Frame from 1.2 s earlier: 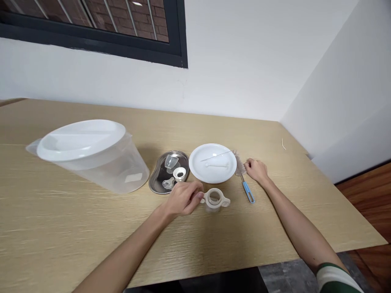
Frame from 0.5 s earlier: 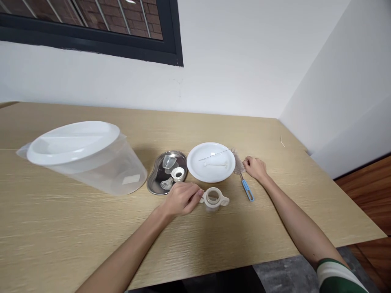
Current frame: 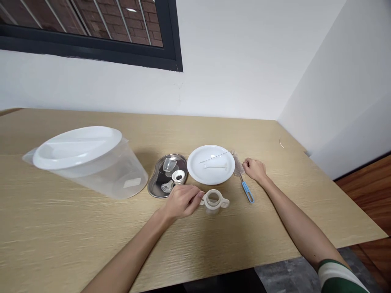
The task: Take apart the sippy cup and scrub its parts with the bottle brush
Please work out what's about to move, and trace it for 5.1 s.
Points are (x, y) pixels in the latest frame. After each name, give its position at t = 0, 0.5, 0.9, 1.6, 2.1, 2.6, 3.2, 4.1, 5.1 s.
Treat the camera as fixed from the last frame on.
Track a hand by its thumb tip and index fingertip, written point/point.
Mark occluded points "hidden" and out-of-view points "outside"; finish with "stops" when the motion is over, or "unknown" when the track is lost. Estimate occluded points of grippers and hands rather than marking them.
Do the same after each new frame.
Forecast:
bottle brush with blue handle: (242, 178) (242, 178) (242, 178) (242, 178) (242, 178) (242, 178) (242, 178) (242, 178) (286, 203)
left hand: (200, 192)/(196, 202) (199, 190)/(193, 200) (198, 190)/(194, 200) (199, 191)/(194, 202) (201, 193)/(197, 202) (203, 196)/(200, 204) (199, 193)/(197, 201) (195, 192)/(196, 195) (225, 215)/(220, 191)
right hand: (245, 163)/(246, 166) (245, 163)/(246, 166) (245, 163)/(245, 166) (245, 163)/(246, 166) (245, 163)/(245, 166) (245, 163)/(245, 166) (250, 159)/(249, 157) (252, 183)/(256, 183) (305, 226)/(292, 220)

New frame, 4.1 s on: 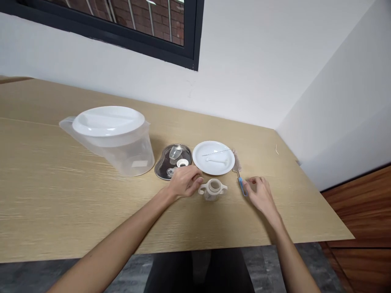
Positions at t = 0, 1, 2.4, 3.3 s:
clear sippy cup body with handles: (213, 190) (216, 188) (217, 197) (216, 192)
bottle brush with blue handle: (239, 173) (276, 198) (259, 217) (251, 208)
left hand: (200, 178)/(199, 181) (222, 201)/(220, 181) (216, 201)/(223, 194) (221, 199)/(221, 187)
right hand: (248, 179)/(251, 181) (289, 218)/(279, 215) (281, 230)/(273, 216) (293, 219)/(260, 214)

